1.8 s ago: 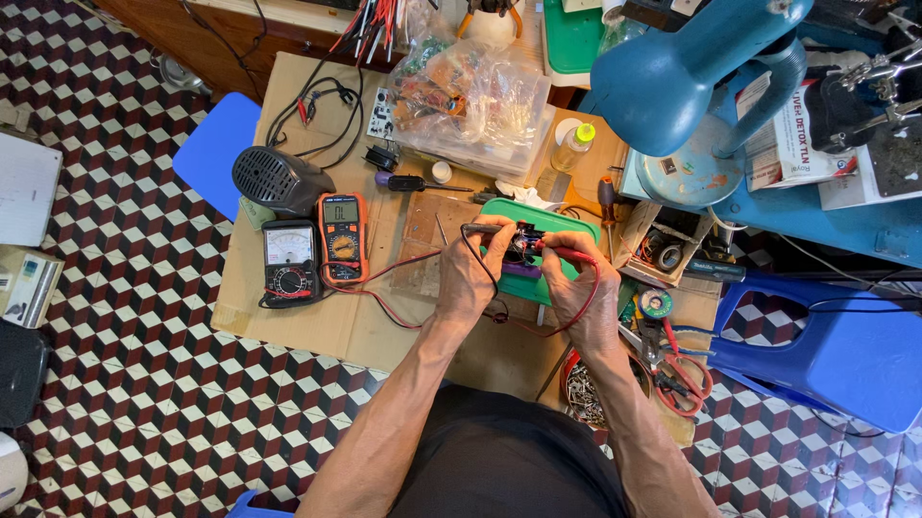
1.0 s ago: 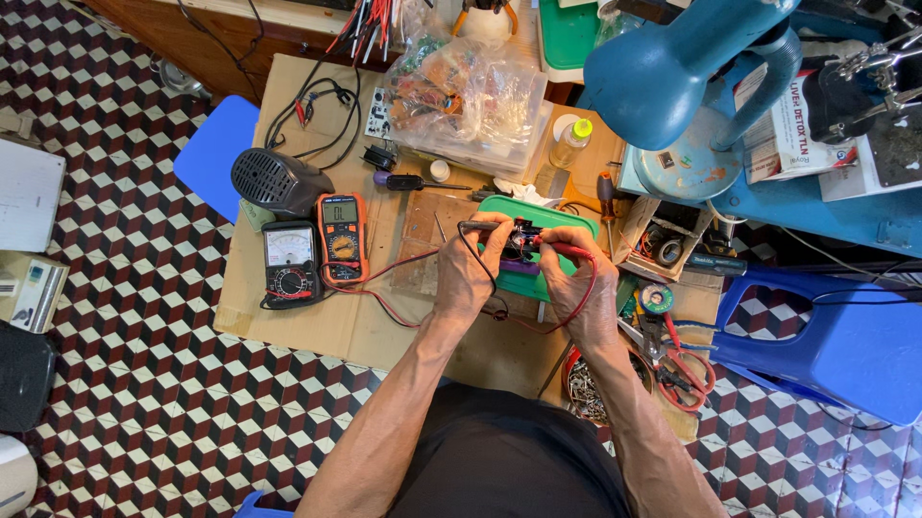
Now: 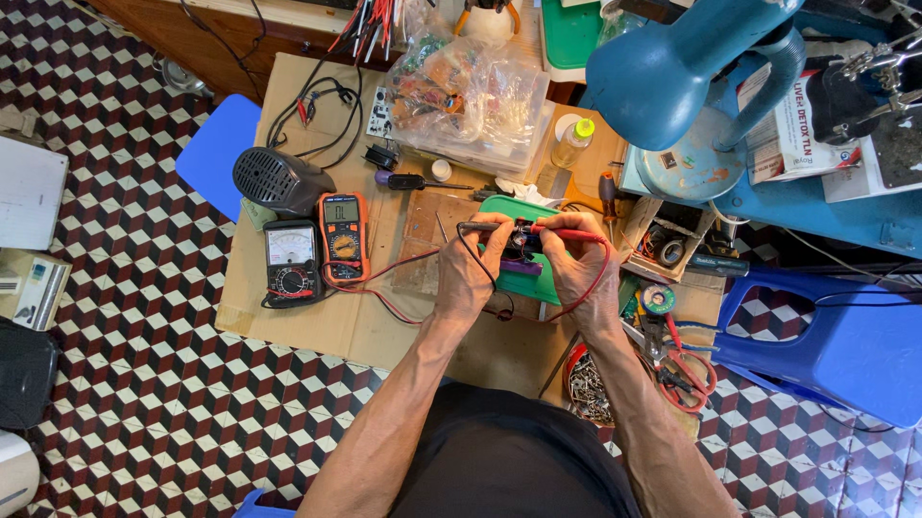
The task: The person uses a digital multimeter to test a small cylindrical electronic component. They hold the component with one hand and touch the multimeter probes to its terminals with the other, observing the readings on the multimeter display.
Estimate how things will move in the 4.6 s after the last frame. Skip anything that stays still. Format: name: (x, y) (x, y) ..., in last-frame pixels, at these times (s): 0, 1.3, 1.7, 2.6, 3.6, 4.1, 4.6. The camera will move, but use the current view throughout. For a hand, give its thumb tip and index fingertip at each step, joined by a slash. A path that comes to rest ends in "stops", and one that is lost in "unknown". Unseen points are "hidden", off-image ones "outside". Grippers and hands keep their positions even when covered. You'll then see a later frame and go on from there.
red multimeter probe: (569, 233) (566, 231) (565, 231) (565, 230) (575, 252) stops
right hand: (544, 234)/(546, 226) (542, 233)/(545, 223) (542, 231)/(546, 222) (541, 231)/(543, 223) (555, 250)/(558, 242) stops

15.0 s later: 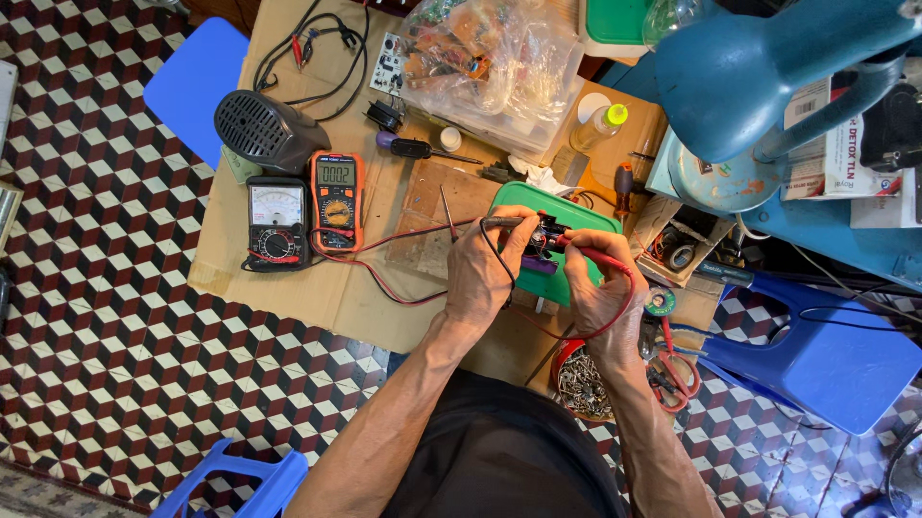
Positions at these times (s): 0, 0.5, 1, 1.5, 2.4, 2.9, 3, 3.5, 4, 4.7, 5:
black multimeter probe: (506, 222) (505, 221) (507, 221) (491, 231) (501, 259) (499, 258) (497, 258) (496, 261) (492, 253) (477, 249) (483, 252)
left hand: (531, 222)/(527, 214) (529, 224)/(526, 214) (530, 222)/(526, 214) (522, 229)/(520, 222) (530, 260)/(527, 246) (526, 256)/(523, 246) (525, 256)/(522, 246) (528, 255)/(527, 248) (522, 249)/(526, 245) (495, 241)/(518, 245) (501, 246)/(527, 247)

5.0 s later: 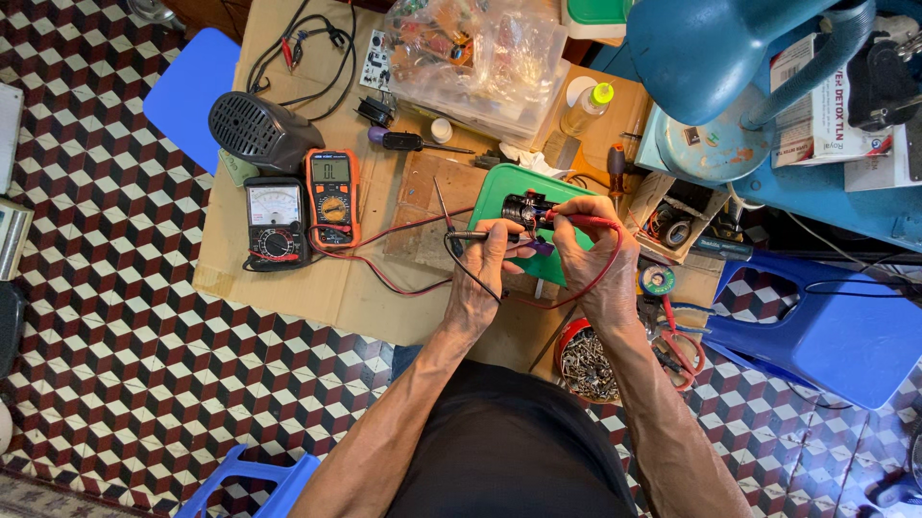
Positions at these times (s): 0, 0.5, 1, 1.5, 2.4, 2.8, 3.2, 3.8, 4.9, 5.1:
black multimeter probe: (477, 236) (482, 236) (490, 239) (497, 237) (479, 234) (454, 249) (455, 231) (468, 212) (490, 201) (487, 201)
left hand: (494, 228)/(520, 230) (505, 230)/(522, 226) (516, 236)/(524, 228) (517, 235)/(526, 232) (500, 230)/(516, 230) (477, 236)/(496, 232) (487, 221)/(490, 207) (501, 200)/(502, 198) (524, 189)/(513, 203) (525, 190)/(513, 204)

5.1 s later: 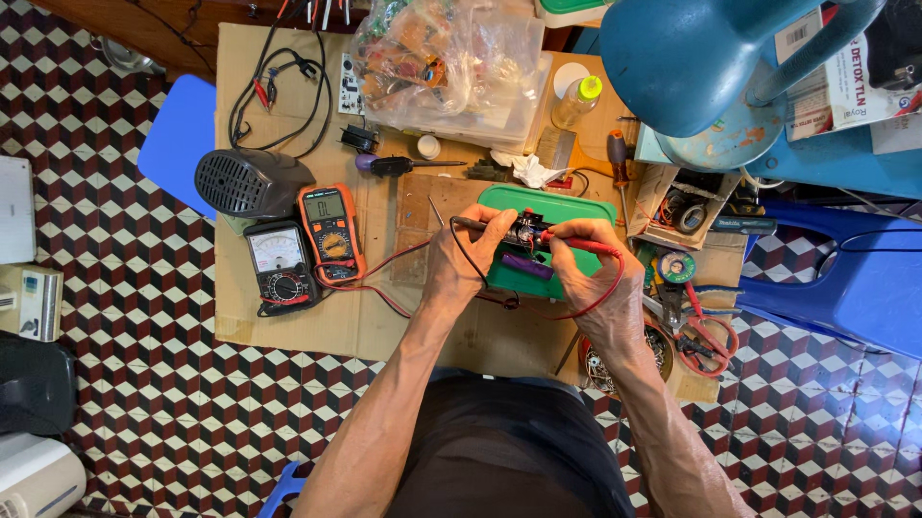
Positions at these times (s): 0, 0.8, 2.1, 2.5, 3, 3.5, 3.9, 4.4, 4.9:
black multimeter probe: (475, 224) (475, 252) (506, 286) stops
red multimeter probe: (581, 243) (632, 271) (592, 305) (581, 311) (568, 311) (568, 307) (566, 311) (608, 295) (646, 394)
black cylindrical component with purple battery: (526, 239) (528, 246) (568, 261) (551, 262) (546, 270) (550, 267) (544, 270) (545, 258) (545, 240)
left hand: (511, 216)/(502, 227) (508, 242)/(501, 237) (568, 289)/(570, 239) (542, 293)/(541, 247) (541, 300)/(538, 253) (553, 305)/(554, 254) (545, 304)/(553, 256) (531, 208)/(542, 211) (520, 184)/(538, 201)
right hand: (555, 244)/(560, 231) (624, 247)/(595, 256) (593, 264)/(584, 232) (582, 272)/(567, 249) (572, 282)/(564, 277) (598, 273)/(568, 287) (589, 272)/(557, 288) (587, 276)/(596, 257) (662, 334)/(640, 356)

